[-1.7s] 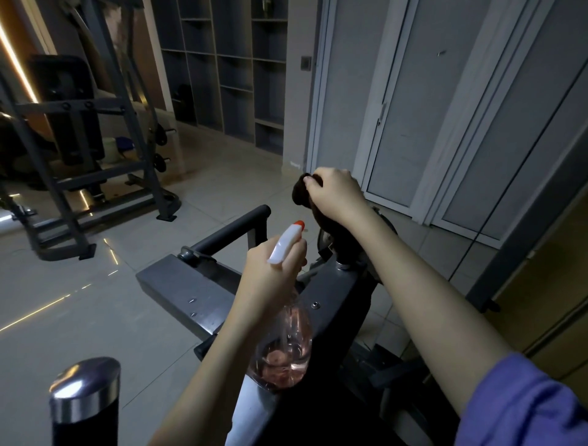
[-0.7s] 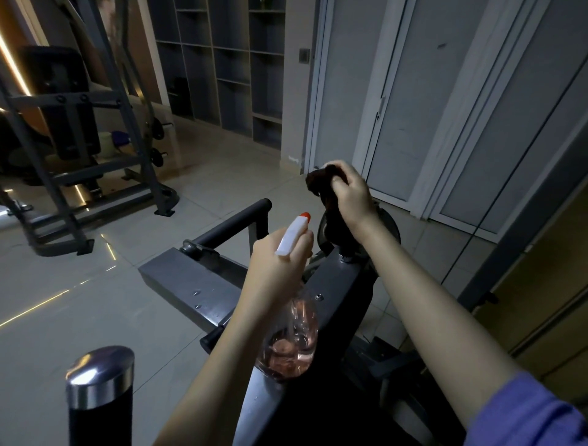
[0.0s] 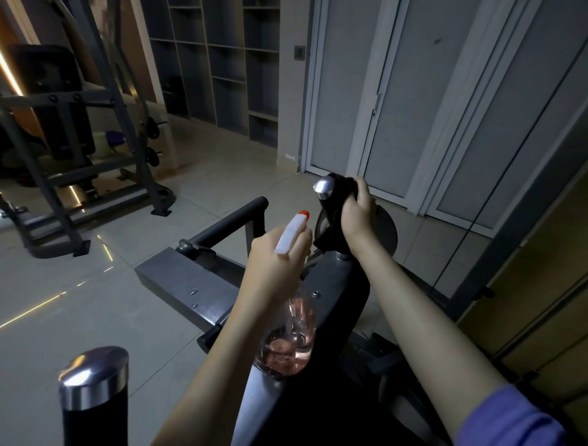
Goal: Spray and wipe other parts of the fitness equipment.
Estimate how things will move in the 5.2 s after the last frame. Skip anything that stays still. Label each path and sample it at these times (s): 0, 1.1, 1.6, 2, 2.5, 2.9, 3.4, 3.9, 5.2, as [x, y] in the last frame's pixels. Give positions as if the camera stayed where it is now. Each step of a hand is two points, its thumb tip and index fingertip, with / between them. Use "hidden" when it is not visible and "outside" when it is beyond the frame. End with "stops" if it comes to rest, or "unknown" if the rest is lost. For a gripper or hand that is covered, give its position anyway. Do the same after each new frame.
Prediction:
pink spray bottle with white and red nozzle: [288, 305] [288, 305] [285, 305] [286, 307] [285, 307] [288, 309] [290, 305] [297, 301] [300, 304]
dark brown cloth: [340, 198] [346, 240] [326, 220] [327, 228] [330, 244] [331, 248] [322, 262] hidden [345, 259]
left hand: [309, 224]/[293, 250] [309, 221]/[295, 249] [306, 226]/[293, 252] [306, 228]/[298, 251] [306, 229]/[296, 253] [314, 230]/[304, 254] [313, 225]/[304, 247] [313, 233]/[310, 248] [318, 238]/[310, 252]
right hand: [352, 192]/[343, 183] [343, 240]/[339, 220] [318, 229]/[317, 220] [333, 254]/[326, 237] [334, 267]/[333, 273] [328, 251]/[321, 239] [311, 275]/[309, 255] [301, 258]/[304, 261] [354, 254]/[353, 239]

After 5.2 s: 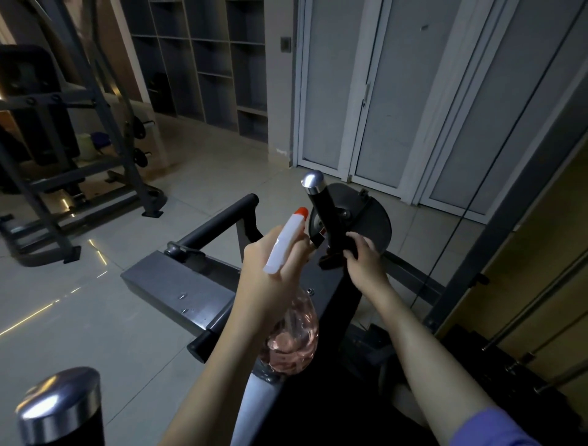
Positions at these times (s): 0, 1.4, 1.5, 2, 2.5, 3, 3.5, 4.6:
dark brown cloth: [338, 254] [332, 178] [334, 193] [309, 177] [301, 175] [319, 185] [319, 207] [323, 262]
right hand: [347, 248]/[345, 233] [338, 171]/[337, 166] [337, 186]/[336, 179] [306, 167]/[307, 159] [291, 168]/[305, 150] [317, 183]/[320, 167] [307, 220]/[295, 210] [315, 266]/[312, 255]

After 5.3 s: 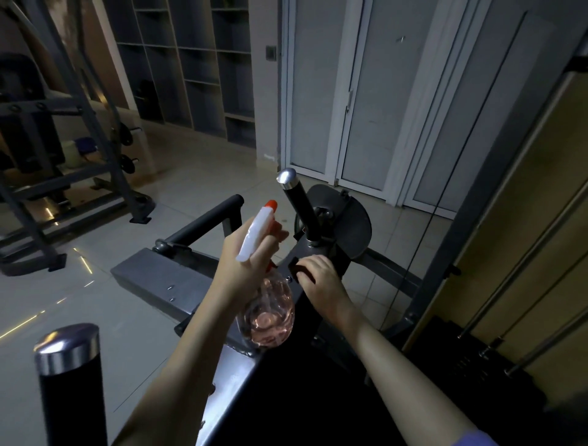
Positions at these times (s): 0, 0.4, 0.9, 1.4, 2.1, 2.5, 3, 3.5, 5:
pink spray bottle with white and red nozzle: [265, 285] [287, 343] [326, 409] [339, 429] outside outside outside outside outside
dark brown cloth: [300, 269] [337, 300] [366, 315] [367, 321] [350, 322] [325, 310] [333, 291] [340, 263] [327, 317]
left hand: [279, 232]/[291, 227] [307, 266]/[303, 275] [339, 335]/[331, 349] [350, 344]/[336, 367] [315, 399]/[311, 419] [312, 398]/[303, 412] [303, 390]/[296, 397] [303, 391]/[303, 393] outside
right hand: [300, 273]/[296, 266] [341, 281]/[330, 282] [381, 294]/[362, 302] [380, 299]/[366, 310] [362, 299]/[345, 307] [325, 299]/[337, 288] [335, 281]/[346, 277] [343, 259]/[343, 251] [321, 313]/[328, 282]

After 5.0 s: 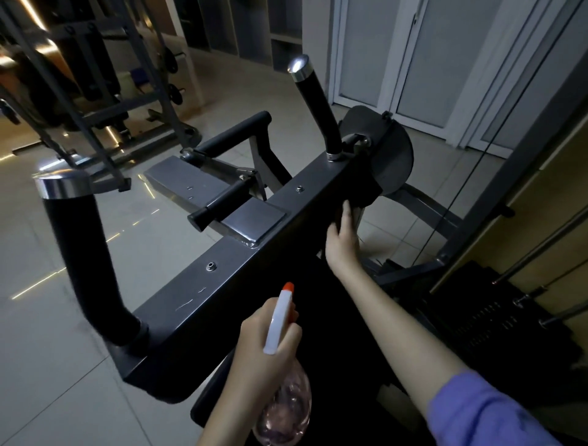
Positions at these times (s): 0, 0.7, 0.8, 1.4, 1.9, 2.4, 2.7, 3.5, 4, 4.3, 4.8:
pink spray bottle with white and red nozzle: [282, 377] outside outside outside outside outside outside outside outside outside outside
dark brown cloth: [338, 230] [284, 274] [276, 285] [284, 287] [270, 302] [259, 301] [239, 329] [233, 340] [237, 343] [200, 381] [182, 410]
left hand: [295, 326]/[295, 326] [257, 381]/[258, 375] [248, 391]/[255, 377] [192, 445]/outside outside outside outside outside outside outside outside
right hand: [332, 226]/[344, 197] [286, 278]/[293, 237] [278, 294]/[278, 251] [276, 289]/[278, 250] [260, 300]/[270, 261] [255, 299]/[273, 265] [238, 327]/[254, 291] [231, 341]/[253, 300] [238, 348]/[258, 307] [197, 387]/[229, 349] [182, 390]/[222, 359]

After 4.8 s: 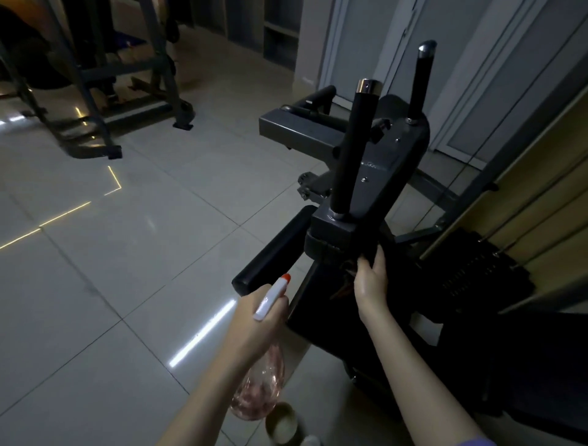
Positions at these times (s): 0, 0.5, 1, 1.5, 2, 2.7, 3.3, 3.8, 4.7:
pink spray bottle with white and red nozzle: [261, 359] [265, 348] [232, 306] [187, 273] [202, 259] [242, 224] [240, 185] [246, 187] [259, 179]
dark brown cloth: [354, 274] [343, 276] [329, 274] [309, 256] [310, 248] [326, 260] [312, 256] [310, 251] [296, 233]
left hand: [288, 287]/[283, 304] [293, 299]/[288, 301] [266, 276]/[268, 272] [226, 253]/[233, 257] [239, 241]/[237, 247] [272, 218]/[287, 216] [261, 191]/[263, 193] [266, 190]/[265, 199] [288, 181]/[287, 184]
right hand: [363, 256]/[380, 240] [353, 259]/[371, 246] [345, 261]/[368, 255] [322, 249]/[351, 254] [318, 245]/[349, 254] [335, 259]/[363, 267] [319, 251]/[334, 273] [314, 248]/[328, 268] [301, 229]/[317, 240]

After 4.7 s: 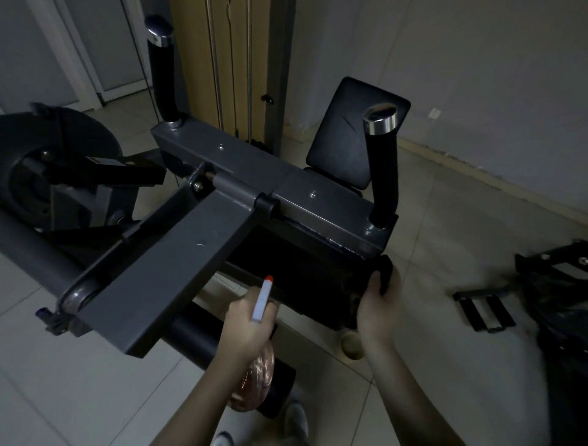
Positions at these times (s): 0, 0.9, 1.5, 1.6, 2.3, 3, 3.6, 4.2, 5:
pink spray bottle with white and red nozzle: [254, 353] [262, 355] [248, 356] [249, 354] [243, 357] [234, 374] [253, 369] [262, 357] [268, 358]
dark brown cloth: [374, 280] [333, 259] [287, 237] [295, 240] [300, 250] [316, 320] [321, 316] [332, 323] [347, 319]
left hand: [272, 298]/[274, 301] [275, 305]/[276, 311] [259, 308]/[261, 313] [261, 306]/[263, 307] [262, 309]/[261, 310] [259, 339]/[262, 339] [276, 342]/[274, 349] [291, 341]/[291, 341] [304, 356]/[307, 349]
right hand: [379, 272]/[389, 256] [335, 268]/[315, 251] [280, 245]/[265, 226] [296, 254]/[278, 234] [309, 269]/[294, 252] [314, 344]/[302, 317] [317, 314]/[316, 304] [331, 312]/[326, 306] [354, 318]/[349, 311]

